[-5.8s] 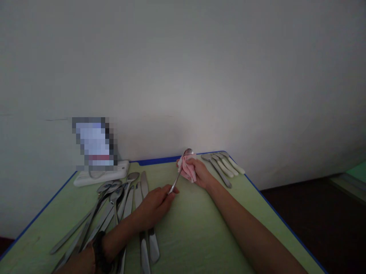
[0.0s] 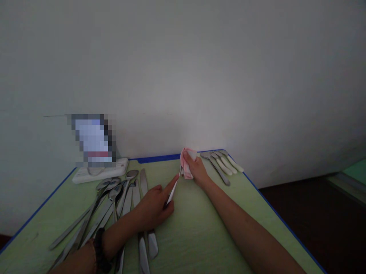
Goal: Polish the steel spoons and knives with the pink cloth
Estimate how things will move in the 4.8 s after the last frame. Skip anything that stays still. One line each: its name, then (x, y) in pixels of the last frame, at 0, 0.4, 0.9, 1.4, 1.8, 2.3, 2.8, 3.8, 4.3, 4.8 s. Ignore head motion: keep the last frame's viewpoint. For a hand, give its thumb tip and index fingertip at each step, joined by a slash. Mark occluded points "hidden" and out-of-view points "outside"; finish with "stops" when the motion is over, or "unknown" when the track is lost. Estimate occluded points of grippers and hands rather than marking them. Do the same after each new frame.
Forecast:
right hand: (184, 153)/(185, 164) (183, 157)/(184, 162) (189, 150)/(184, 156) (185, 152)/(181, 161) (183, 155)/(181, 158) (185, 153)/(183, 154) (183, 154)/(182, 154) (186, 150)/(183, 156) (187, 150)/(182, 156) (185, 154)/(184, 153)

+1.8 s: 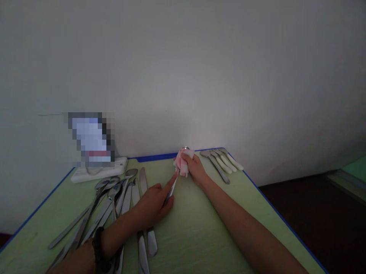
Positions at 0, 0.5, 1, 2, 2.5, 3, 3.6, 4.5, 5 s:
right hand: (182, 154)/(180, 157) (185, 151)/(182, 152) (182, 152)/(181, 153) (186, 149)/(182, 155) (186, 148)/(182, 154) (185, 153)/(183, 152) (185, 151)/(182, 154) (184, 152)/(183, 157) (187, 148)/(182, 157)

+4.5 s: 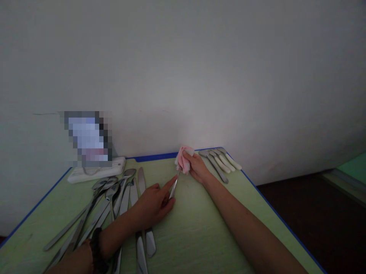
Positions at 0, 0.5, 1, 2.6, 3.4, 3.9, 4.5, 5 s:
long steel spoon: (177, 177) (178, 178) (178, 178) (175, 183) (175, 185) (176, 188) (175, 188) (177, 178)
left hand: (173, 198)/(179, 175) (173, 198)/(179, 176) (173, 199)/(180, 176) (172, 197)/(179, 175) (172, 198)/(179, 176) (174, 200)/(181, 177) (174, 199)/(180, 178) (172, 191)/(170, 199)

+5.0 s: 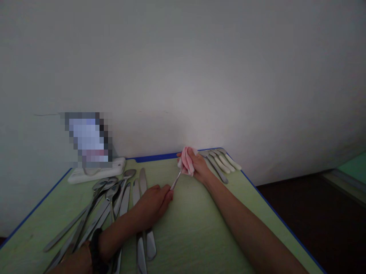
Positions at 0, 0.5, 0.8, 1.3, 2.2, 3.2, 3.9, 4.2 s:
pink cloth: (187, 161) (183, 164) (188, 159) (183, 167) (182, 166) (193, 156) (190, 159) (188, 159)
long steel spoon: (177, 178) (175, 177) (178, 178) (174, 181) (176, 175) (180, 170) (184, 166) (183, 168)
left hand: (172, 192)/(170, 200) (172, 191)/(170, 198) (173, 194)/(169, 204) (172, 193)/(169, 204) (171, 193)/(169, 203) (169, 192)/(174, 175) (161, 199)/(174, 177) (160, 201)/(174, 177)
right hand: (188, 147)/(179, 155) (182, 151)/(175, 159) (191, 145)/(182, 151) (180, 154)/(175, 165) (182, 151)/(176, 160) (202, 142)/(192, 145) (196, 142)/(189, 148) (191, 144)/(182, 156)

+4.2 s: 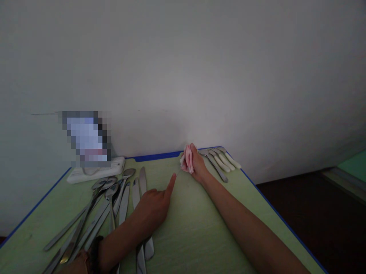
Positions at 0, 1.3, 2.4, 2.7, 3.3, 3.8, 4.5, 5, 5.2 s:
pink cloth: (188, 158) hidden (182, 162) (182, 163) (178, 164) (181, 157) (181, 156) (183, 155) (187, 154)
long steel spoon: (183, 167) (177, 172) (176, 176) (176, 176) (172, 181) (174, 175) (173, 177) (179, 170) (181, 169)
left hand: (160, 200)/(174, 176) (169, 193)/(174, 175) (171, 197)/(176, 175) (172, 197)/(176, 176) (171, 194)/(173, 189) (171, 188)/(172, 185) (170, 191)/(173, 187) (173, 192)/(172, 195) (173, 192)/(169, 200)

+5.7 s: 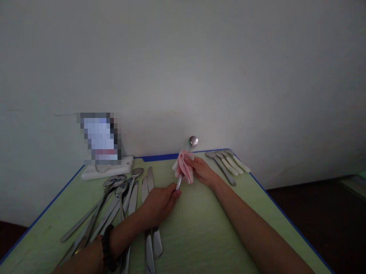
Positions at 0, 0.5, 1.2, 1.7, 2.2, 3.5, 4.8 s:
pink cloth: (184, 166) (194, 157) (185, 168) (192, 159) (190, 165) (189, 183) (186, 184)
long steel spoon: (184, 168) (188, 176) (183, 168) (186, 167) (189, 161) (164, 172) (161, 171)
left hand: (178, 190)/(175, 197) (182, 200)/(176, 207) (181, 191)/(175, 200) (177, 187)/(179, 189) (176, 182)/(172, 193) (157, 165)/(160, 164) (154, 162)/(156, 169)
right hand: (186, 157)/(181, 166) (198, 145)/(194, 150) (183, 160)/(180, 167) (194, 148)/(188, 155) (187, 155)/(184, 163) (181, 180)/(179, 186) (176, 179)/(177, 188)

